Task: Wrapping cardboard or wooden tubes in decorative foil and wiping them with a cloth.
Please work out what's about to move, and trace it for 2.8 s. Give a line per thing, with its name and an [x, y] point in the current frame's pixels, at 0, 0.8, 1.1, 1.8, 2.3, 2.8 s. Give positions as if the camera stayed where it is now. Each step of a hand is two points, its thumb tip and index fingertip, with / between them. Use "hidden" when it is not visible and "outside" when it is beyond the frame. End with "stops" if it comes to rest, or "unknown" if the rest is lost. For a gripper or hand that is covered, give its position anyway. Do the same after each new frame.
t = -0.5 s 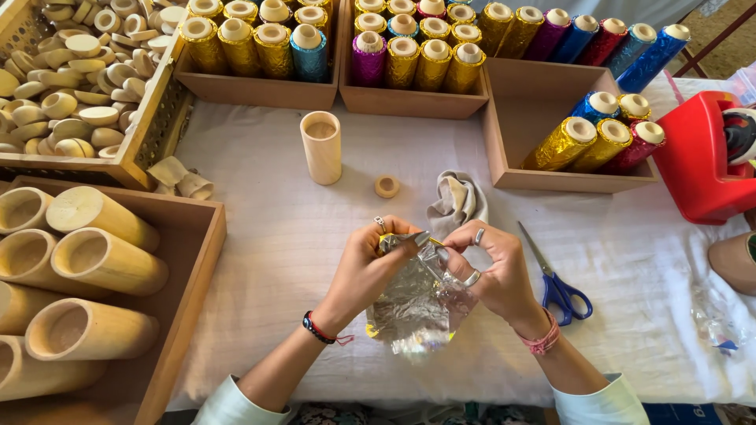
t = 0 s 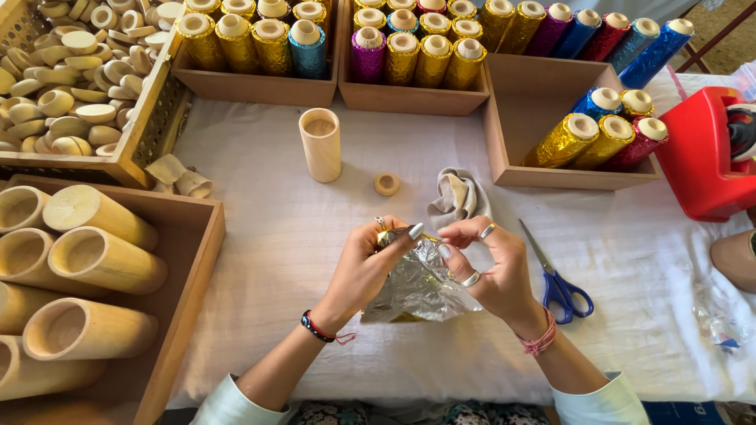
silver and gold foil sheet: [419, 283] [423, 282] [424, 279] [462, 256] [446, 248] [427, 250]
left hand: [414, 234]/[417, 242] [423, 249]/[426, 243] [427, 262]/[429, 250] [413, 262]/[418, 230] [401, 248]/[407, 238] [368, 240]/[367, 236]
right hand: [446, 250]/[446, 242] [454, 240]/[454, 248] [460, 234]/[456, 242] [478, 209]/[474, 208] [503, 197]/[500, 195] [480, 207]/[482, 204]

